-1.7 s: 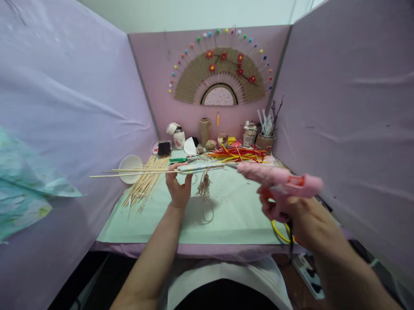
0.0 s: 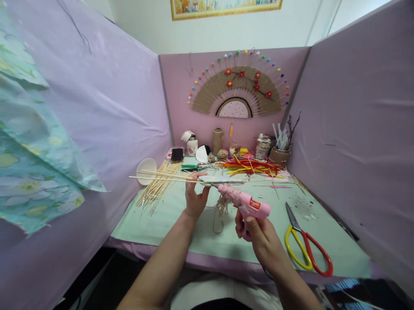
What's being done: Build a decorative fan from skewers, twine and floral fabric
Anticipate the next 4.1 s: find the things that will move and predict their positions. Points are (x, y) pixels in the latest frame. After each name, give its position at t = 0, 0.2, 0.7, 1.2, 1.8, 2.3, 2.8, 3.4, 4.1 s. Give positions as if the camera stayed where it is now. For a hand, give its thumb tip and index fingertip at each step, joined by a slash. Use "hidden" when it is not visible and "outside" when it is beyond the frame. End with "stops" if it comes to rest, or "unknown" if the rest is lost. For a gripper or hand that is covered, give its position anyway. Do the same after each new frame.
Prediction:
pink hot glue gun: (246, 206) (247, 205) (252, 205) (255, 204) (259, 205) (261, 204) (260, 205) (258, 206) (254, 208)
right hand: (244, 212)/(238, 225) (246, 213)/(240, 227) (250, 213)/(246, 228) (253, 212)/(249, 228) (259, 210)/(248, 213) (259, 210)/(255, 224) (258, 212)/(253, 223) (257, 213)/(254, 228) (252, 214)/(251, 228)

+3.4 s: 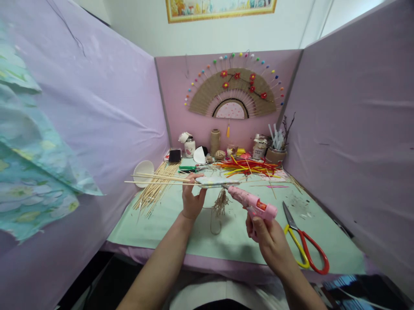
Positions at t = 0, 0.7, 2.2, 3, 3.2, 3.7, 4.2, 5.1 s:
pink hot glue gun: (254, 207) (250, 209) (250, 209) (250, 208) (253, 206) (303, 197) (306, 201) (311, 211)
skewer fan with floral fabric and twine tassel: (215, 182) (215, 182) (215, 182) (215, 181) (214, 182) (211, 179) (210, 177) (221, 175)
left hand: (205, 185)/(193, 179) (205, 185)/(201, 178) (205, 185)/(200, 177) (208, 185)/(200, 176) (207, 185)/(200, 176) (206, 181)/(197, 174) (206, 181)/(190, 172) (198, 193)/(191, 186)
right hand: (253, 213)/(251, 229) (248, 215)/(248, 228) (249, 215)/(239, 215) (248, 216)/(240, 213) (251, 214)/(244, 213) (298, 205)/(294, 204) unknown

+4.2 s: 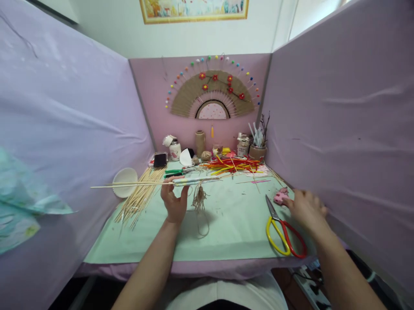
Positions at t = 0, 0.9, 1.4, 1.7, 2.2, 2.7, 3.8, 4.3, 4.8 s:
pink hot glue gun: (281, 194) (286, 203) (286, 203) (286, 203) (286, 203) (286, 203) (286, 203) hidden hidden
skewer fan with floral fabric and twine tassel: (193, 181) (204, 177) (204, 178) (203, 180) (202, 182) (202, 183) (200, 177) (203, 167) (205, 167)
left hand: (189, 185)/(170, 178) (180, 199)/(174, 192) (197, 191)/(195, 187) (192, 186)/(192, 187) (184, 185)/(184, 187) (181, 186)/(183, 188) (175, 179)/(178, 176) (178, 158)/(190, 153) (199, 155)/(202, 156)

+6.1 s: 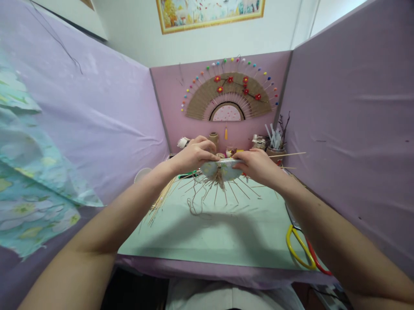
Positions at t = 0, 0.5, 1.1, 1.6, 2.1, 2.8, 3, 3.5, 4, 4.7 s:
left hand: (215, 159)/(220, 161) (211, 156)/(218, 159) (211, 159)/(216, 161) (204, 158)/(211, 160) (206, 158)/(209, 161) (203, 159)/(206, 161) (202, 157)/(205, 159) (201, 158)/(204, 162) (200, 162)/(202, 164) (200, 160)/(197, 165)

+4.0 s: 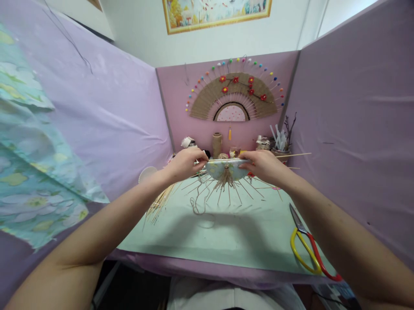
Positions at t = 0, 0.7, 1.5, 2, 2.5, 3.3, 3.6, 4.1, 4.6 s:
left hand: (204, 161)/(207, 163) (205, 159)/(201, 165) (208, 163)/(207, 164) (203, 164)/(205, 165) (200, 166)/(203, 159) (198, 161)/(203, 163) (196, 163)/(201, 164) (194, 163)/(199, 165) (200, 163)/(207, 166)

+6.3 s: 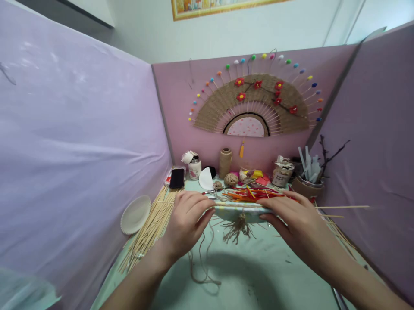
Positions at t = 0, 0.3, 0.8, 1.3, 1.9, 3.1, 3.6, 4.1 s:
skewer fan with floral fabric and twine tassel: (241, 212) (241, 201) (234, 195) (230, 196) (230, 198) (230, 198) (230, 214) (228, 226)
left hand: (212, 210)/(216, 206) (213, 200)/(218, 197) (212, 195)/(211, 192) (214, 202)/(221, 195) (214, 201)/(217, 199) (211, 201)/(218, 194) (213, 212)/(220, 198) (209, 220)/(220, 219)
right hand: (265, 210)/(257, 205) (264, 202)/(257, 197) (255, 195)/(251, 191) (245, 199)/(243, 193) (247, 200)/(244, 197) (248, 201)/(247, 197) (251, 211)/(247, 209) (248, 220)/(245, 216)

